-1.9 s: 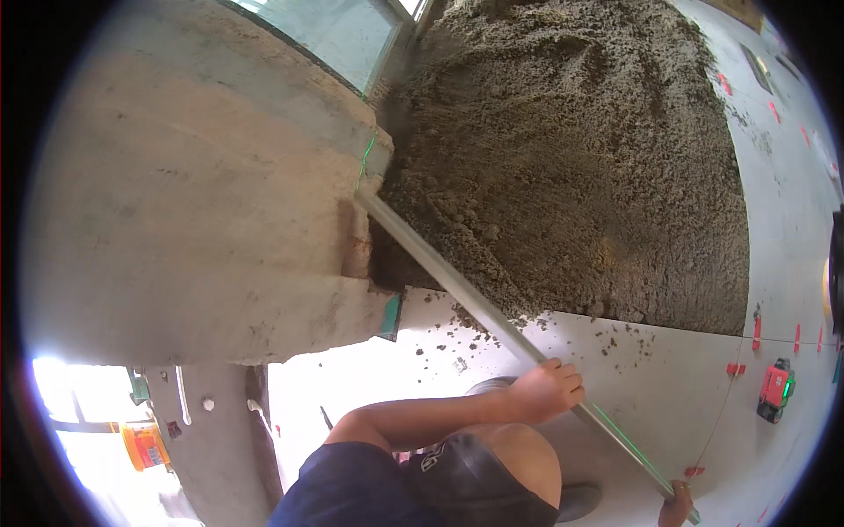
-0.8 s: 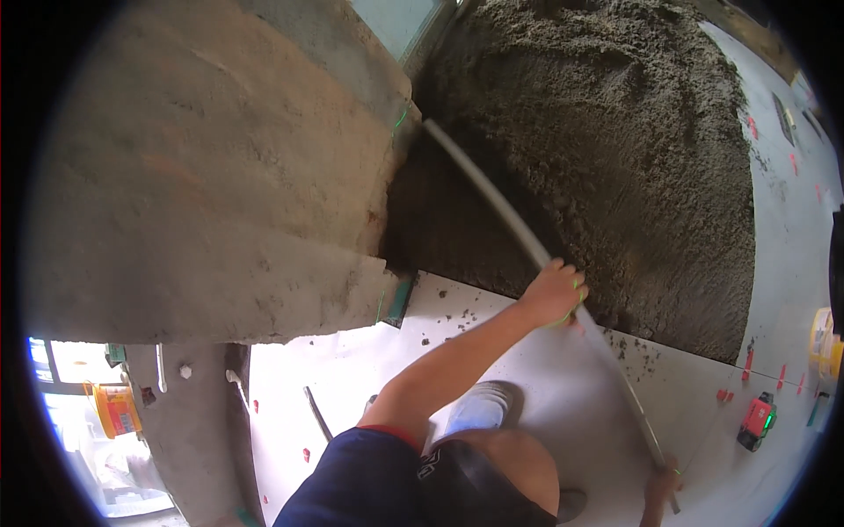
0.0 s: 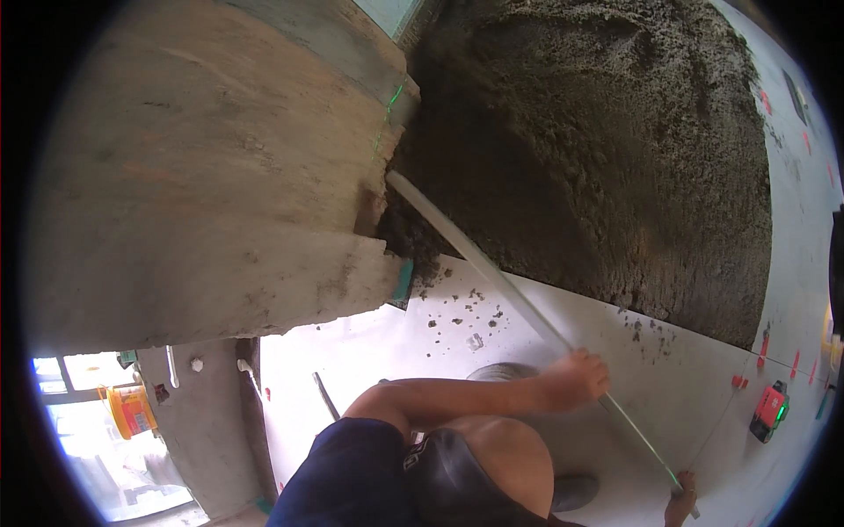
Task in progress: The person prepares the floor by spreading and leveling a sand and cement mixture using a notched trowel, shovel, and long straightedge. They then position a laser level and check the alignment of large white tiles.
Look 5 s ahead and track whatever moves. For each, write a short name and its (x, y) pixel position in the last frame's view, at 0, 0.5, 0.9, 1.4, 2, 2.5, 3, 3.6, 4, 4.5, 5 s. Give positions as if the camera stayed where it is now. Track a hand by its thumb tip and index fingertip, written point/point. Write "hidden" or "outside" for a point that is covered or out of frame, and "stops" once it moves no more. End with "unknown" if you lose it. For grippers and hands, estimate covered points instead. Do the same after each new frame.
long aluminum straightedge: (551, 337) (553, 365) (546, 345) (547, 342) (570, 316) (555, 323) (542, 379) (562, 344) (553, 356) (561, 340) (564, 333)
left hand: (590, 388)/(594, 381) (592, 416)/(594, 408) (558, 379)/(574, 370) (500, 359)/(496, 338) (476, 300)/(443, 277) (469, 358)/(474, 352) (507, 334)/(503, 352) (497, 287)/(498, 298) (495, 287)/(492, 298) (548, 306)/(525, 309) (545, 289)/(525, 289)
right hand: (681, 489)/(684, 478) (688, 489)/(690, 479) (662, 494)/(672, 482) (647, 477)/(654, 469) (645, 484)/(655, 475) (640, 487)/(647, 478) (661, 498)/(666, 492) (701, 430)/(703, 419) (681, 447)/(683, 434) (670, 446)/(675, 430) (670, 439)/(674, 427)

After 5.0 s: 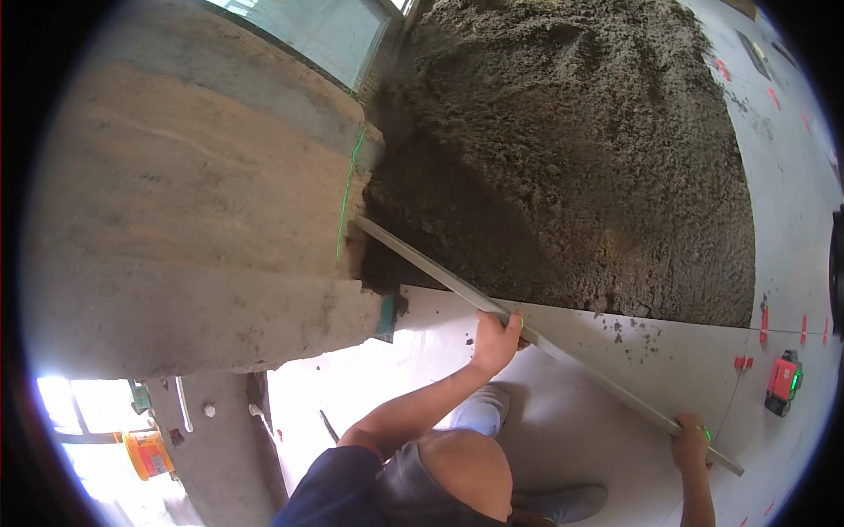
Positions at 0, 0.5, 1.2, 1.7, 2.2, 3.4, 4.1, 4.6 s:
long aluminum straightedge: (547, 347) (549, 291) (579, 271) (572, 225) (639, 251) (529, 242) (569, 167) (545, 180)
left hand: (520, 308)/(504, 310) (508, 241)/(490, 247) (586, 249)/(556, 245) (567, 195)/(535, 190) (655, 241)/(619, 227) (522, 214)/(476, 201) (567, 138)/(540, 107) (548, 156)/(538, 158)
right hand: (677, 435)/(679, 422) (676, 427)/(684, 417) (699, 428)/(704, 415) (688, 403)/(695, 392) (709, 425)/(715, 410) (642, 392)/(648, 373) (611, 362)/(629, 344) (608, 374)/(626, 353)

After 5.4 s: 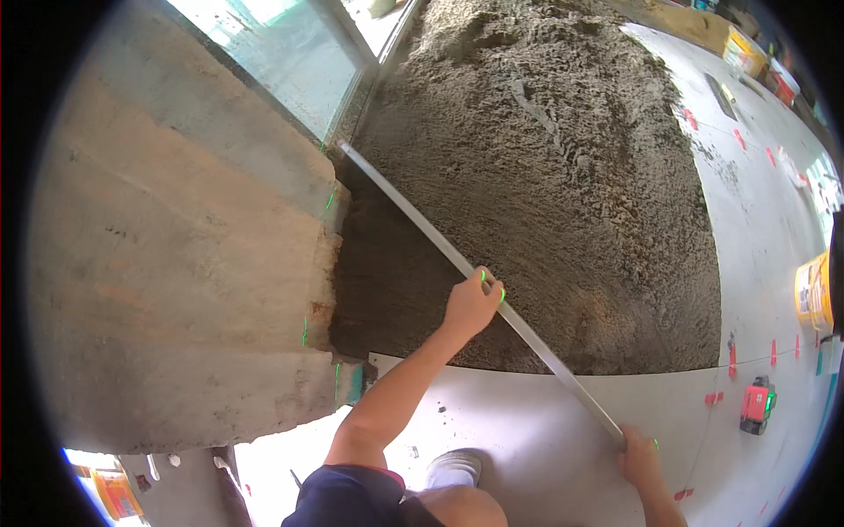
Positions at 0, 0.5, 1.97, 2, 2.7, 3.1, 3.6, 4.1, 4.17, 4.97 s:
long aluminum straightedge: (491, 298) (505, 322) (517, 298) (518, 301) (537, 268) (529, 289) (502, 314) (536, 259) (548, 259) (636, 307)
left hand: (503, 288)/(492, 290) (536, 336)/(522, 333) (551, 309)/(534, 304) (549, 304)/(531, 300) (562, 267)/(542, 265) (559, 292)/(539, 289) (523, 306)/(503, 301) (546, 255)/(534, 235) (560, 264)/(550, 243) (652, 341)/(650, 319)
right hand: (623, 454)/(625, 433) (638, 474)/(644, 456) (650, 460)/(654, 444) (654, 455)/(657, 439) (696, 408)/(699, 394) (679, 427)/(682, 415) (631, 453)/(634, 436) (585, 454)/(593, 432) (577, 466)/(588, 444) (611, 520)/(626, 497)

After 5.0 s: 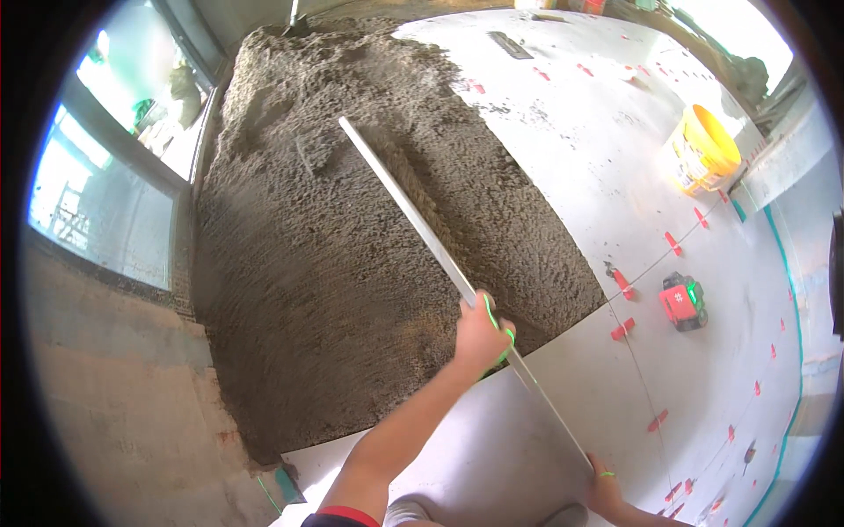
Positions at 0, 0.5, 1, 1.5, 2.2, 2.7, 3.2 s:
long aluminum straightedge: (475, 300) (476, 280) (486, 328) (522, 342) (552, 335) (466, 301) (419, 329)
left hand: (506, 324)/(490, 306) (491, 290)/(482, 270) (502, 379)/(496, 357) (531, 428)/(529, 404) (561, 350)/(562, 323) (473, 267)/(467, 254) (446, 349)/(434, 341)
right hand: (591, 484)/(591, 458) (505, 487)/(516, 461) outside outside outside/(519, 515) (482, 479)/(499, 466) (521, 516)/(537, 498)

